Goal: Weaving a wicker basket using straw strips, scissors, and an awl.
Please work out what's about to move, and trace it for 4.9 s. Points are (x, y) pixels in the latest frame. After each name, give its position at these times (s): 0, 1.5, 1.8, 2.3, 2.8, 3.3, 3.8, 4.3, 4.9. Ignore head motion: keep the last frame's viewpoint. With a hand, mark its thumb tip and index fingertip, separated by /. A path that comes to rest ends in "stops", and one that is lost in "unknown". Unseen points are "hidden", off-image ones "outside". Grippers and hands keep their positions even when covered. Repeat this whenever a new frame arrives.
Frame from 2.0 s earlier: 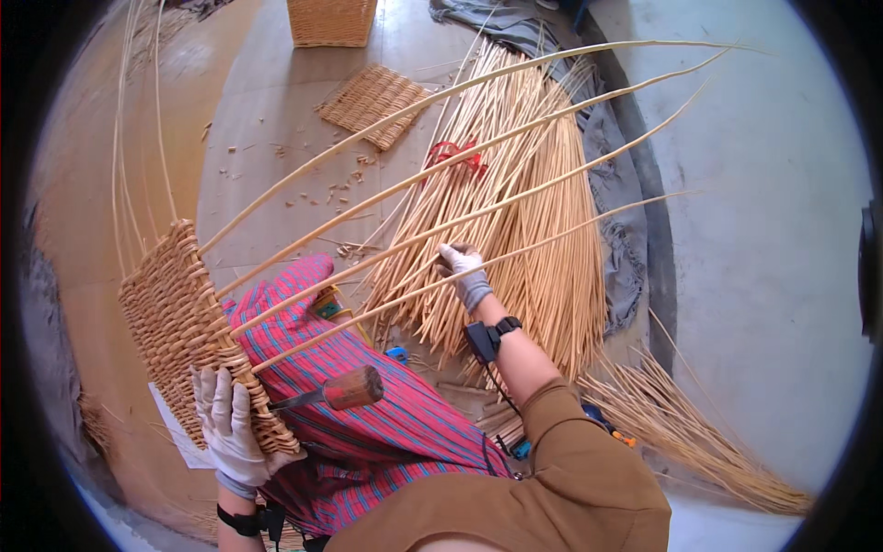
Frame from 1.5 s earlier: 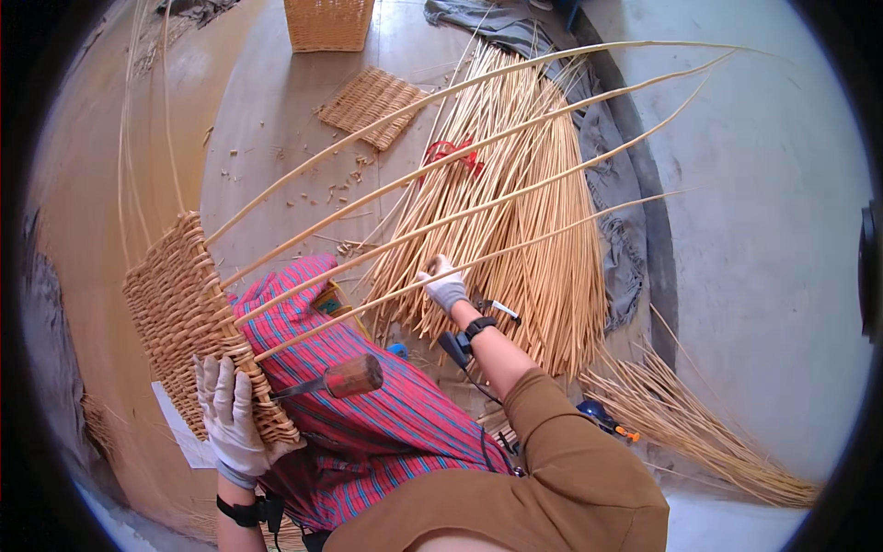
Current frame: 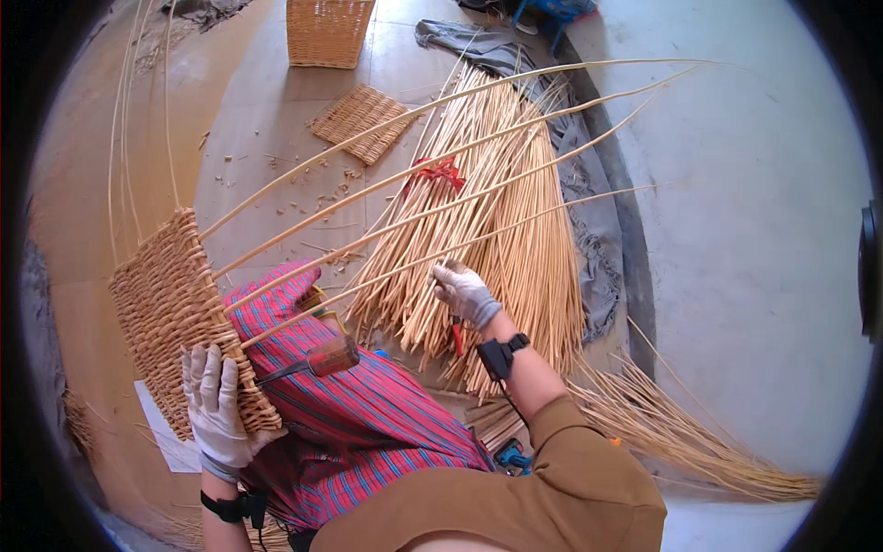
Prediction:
woven wicker base with long spokes: (182, 324) (188, 324) (188, 332) (185, 339) (188, 342) (188, 335) (182, 341) (182, 335) (184, 327)
wooden-handled awl: (320, 360) (311, 347) (321, 349) (415, 320) (359, 393) (356, 392) (331, 379) (327, 379) (341, 363)
long straw strip: (462, 221) (466, 313) (488, 311) (459, 309) (466, 319) (453, 314) (422, 287) (459, 264) (492, 243)
left hand: (286, 431)/(227, 360) (303, 420)/(239, 341) (300, 421)/(232, 340) (299, 416)/(225, 336) (301, 418)/(225, 333) (303, 416)/(227, 334) (298, 409)/(218, 338) unknown
right hand: (434, 266)/(432, 264) (322, 352)/(289, 354) (327, 370)/(297, 351) (427, 338)/(416, 319) (395, 404)/(346, 394) (388, 400)/(343, 393) (365, 385)/(321, 383) (351, 385)/(302, 388) (342, 328)/(322, 332)

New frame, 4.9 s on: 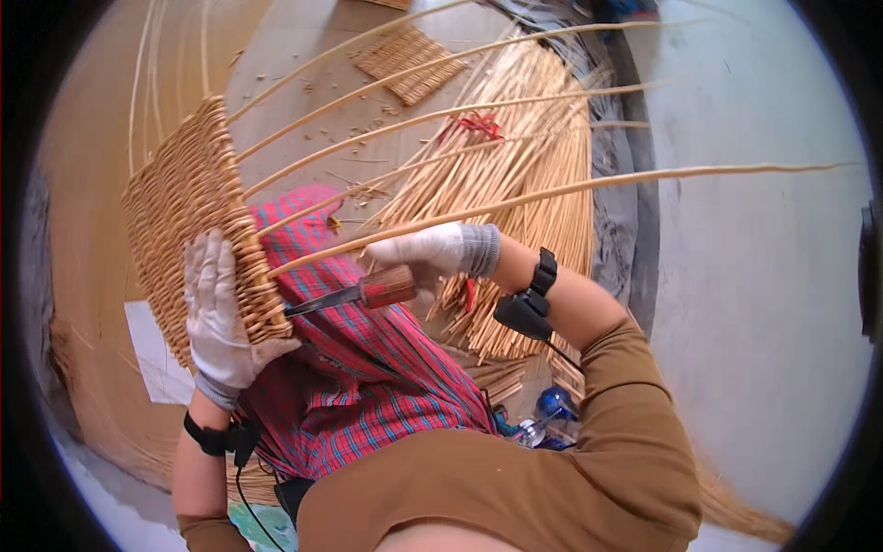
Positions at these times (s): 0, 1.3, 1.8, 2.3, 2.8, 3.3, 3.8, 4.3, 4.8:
woven wicker base with long spokes: (197, 228) (211, 213) (199, 225) (199, 236) (204, 233) (203, 234) (196, 234) (192, 244) (190, 260)
wooden-handled awl: (370, 290) (357, 299) (383, 290) (385, 288) (366, 293) (353, 277) (379, 265) (398, 265) (338, 384)
long straw strip: (552, 192) (591, 231) (542, 220) (524, 208) (515, 228) (528, 220) (521, 210) (555, 227) (484, 202)
long straw strip: hidden hidden (509, 290) (506, 226) (495, 312) (447, 209) (484, 284) (454, 283) (451, 235)
left hand: (301, 339)/(226, 242) (301, 342)/(226, 242) (307, 332)/(232, 230) (316, 334)/(244, 231) (283, 306)/(251, 234) (307, 321)/(250, 233) (317, 331)/(249, 227) (319, 336)/(253, 226) (297, 333)/(237, 240)
right hand: (377, 253)/(349, 257) (461, 249)/(469, 249) (468, 296)/(481, 284) (461, 255)/(479, 229) (386, 295)/(351, 282) (344, 287)/(319, 288) (385, 274)/(334, 241) (402, 277)/(352, 232) (355, 404)/(297, 330)

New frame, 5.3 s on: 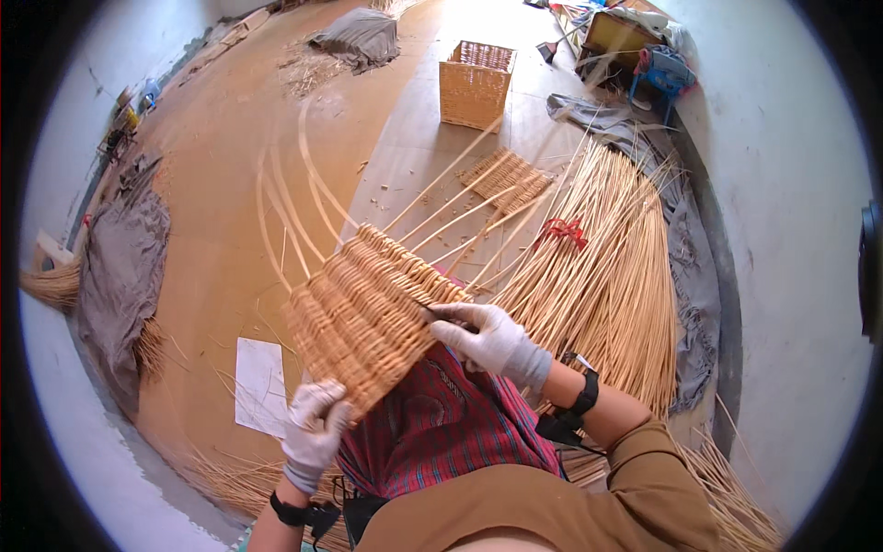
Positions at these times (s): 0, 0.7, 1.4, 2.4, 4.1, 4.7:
woven wicker base with long spokes: (367, 320) (401, 345) (347, 379) (377, 382) (385, 371) (392, 371)
wooden-handled awl: (441, 317) (466, 319) (390, 419) (428, 437) (434, 424) (434, 426)
long straw strip: hidden hidden hidden hidden (520, 193) (497, 220)
left hand: (349, 409)/(344, 393) (375, 297)/(358, 256) (297, 352)/(268, 340) (337, 366)/(307, 330) (387, 365)/(345, 306) (372, 355)/(330, 303)
right hand: (435, 335)/(432, 318) (452, 351)/(445, 289) (409, 433)/(381, 405) (518, 330)/(527, 330) (433, 293)/(437, 285) (498, 259)/(496, 243)

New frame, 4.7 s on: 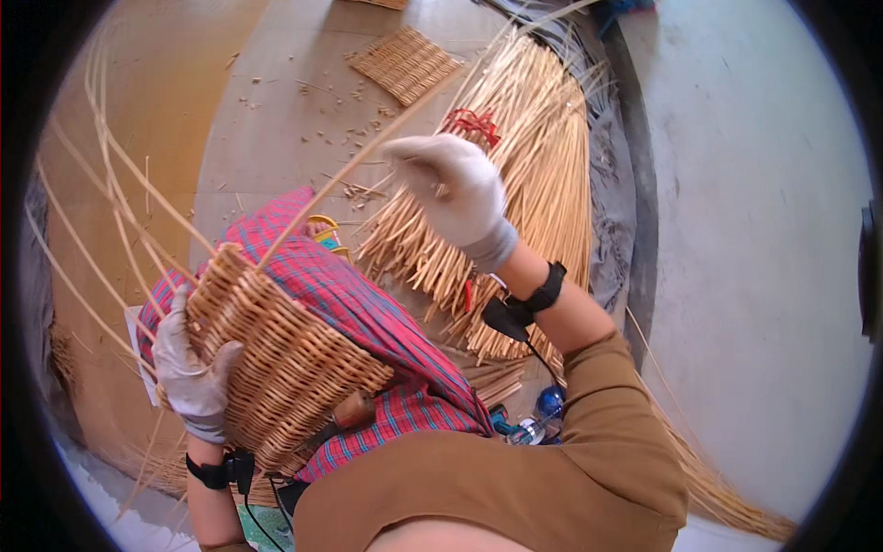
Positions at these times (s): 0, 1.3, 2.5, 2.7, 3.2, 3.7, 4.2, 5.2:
woven wicker base with long spokes: (276, 359) (270, 361) (258, 353) (262, 356) (264, 361) (248, 345) (233, 354) (240, 349)
wooden-handled awl: (342, 418) (344, 425) (322, 417) (326, 420) (333, 422) (321, 399) (296, 392) (298, 394)
long straw strip: (393, 127) (442, 103) (419, 141) (427, 141) (436, 123) (240, 88) (281, 72) (293, 38)
long straw strip: hidden (463, 132) (446, 143) (450, 154) (493, 275) (291, 64) (307, 61) (331, 57)
left hand: (247, 344)/(181, 288) (254, 339)/(187, 284) (269, 349)/(195, 289) (263, 342)/(192, 286) (257, 337)/(190, 288) (255, 367)/(202, 325) (242, 372)/(193, 338) (242, 368)/(209, 326)
right hand: (394, 190)/(391, 165) (346, 228)/(357, 225) (372, 270)/(360, 264) (344, 294)/(342, 284) (365, 292)/(383, 288) (263, 193)/(260, 167) (445, 242)/(451, 245) (372, 197)/(361, 183)

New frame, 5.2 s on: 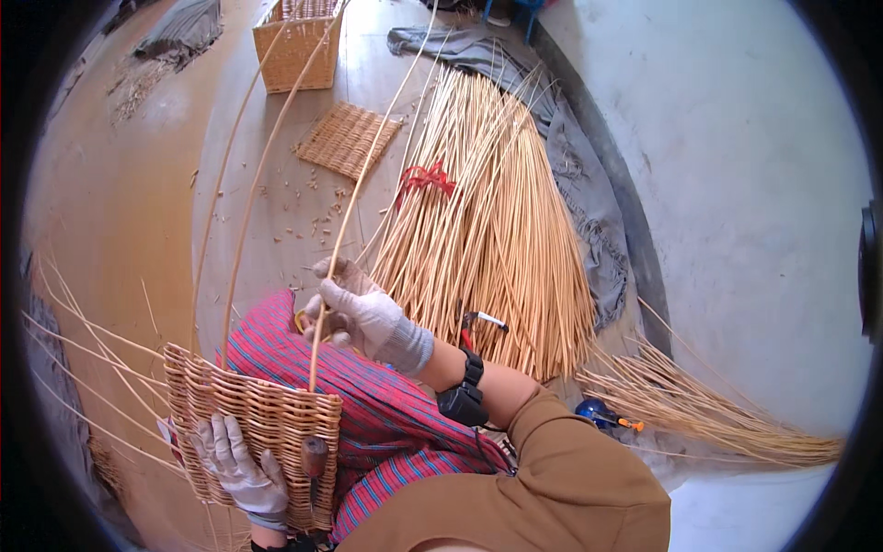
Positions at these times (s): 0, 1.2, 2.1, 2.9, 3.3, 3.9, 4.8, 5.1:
long straw strip: (225, 159) (205, 216) (222, 176) (207, 199) (212, 185) (209, 185) (205, 193) (204, 205)
long straw strip: (262, 166) (244, 211) (261, 171) (240, 198) (244, 187) (241, 188) (240, 195) (238, 206)
long straw strip: (362, 179) (373, 207) (373, 207) hidden hidden hidden hidden hidden
long straw strip: hidden hidden (396, 174) (396, 233) hidden hidden hidden hidden
right hand: (326, 284)/(317, 272) (413, 294)/(422, 297) (368, 264)/(365, 260) (383, 319)/(394, 319) (437, 300)/(434, 300) (440, 311)/(456, 301) (435, 309)/(451, 295) (435, 308)/(447, 302)

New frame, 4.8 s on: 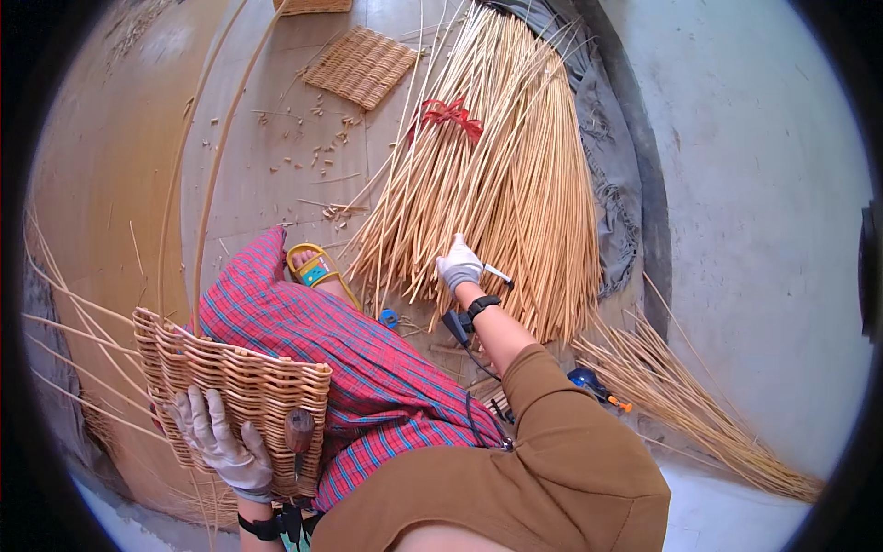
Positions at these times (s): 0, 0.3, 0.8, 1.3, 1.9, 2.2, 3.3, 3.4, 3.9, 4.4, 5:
wooden-handled awl: (298, 436) (299, 437) (300, 430) (309, 426) (314, 429) (317, 431) (347, 445) stops
long straw strip: (186, 124) (185, 138) (192, 130) (202, 135) (214, 110) (217, 128) (191, 164) (204, 153) stops
long straw strip: (228, 124) (224, 138) (232, 128) (248, 126) (256, 112) (258, 134) (239, 146) (252, 134) (248, 143) (242, 145) (249, 148)
long straw strip: hidden (474, 180) (461, 161) (361, 115) (301, 93) (303, 103) (309, 117) (334, 101) (321, 110) (311, 106) (319, 115)
long straw strip: hidden hidden hidden hidden hidden hidden hidden hidden (413, 152) (362, 120) (376, 123)
left hand: (241, 422)/(206, 390) (243, 421)/(208, 390) (244, 417)/(209, 386) (251, 411)/(222, 381) (258, 409)/(227, 382) (279, 412)/(228, 381) (275, 412)/(218, 383) (276, 405)/(220, 375) stops
right hand: (440, 257)/(458, 242) (440, 255)/(453, 249) (418, 235)/(415, 229) (313, 273)/(309, 251) (250, 285)/(259, 276) (253, 302)/(250, 292) (383, 274)/(386, 267) (406, 259)/(408, 250) (331, 291)/(328, 270) (308, 286)/(302, 269) (324, 308)/(317, 300)

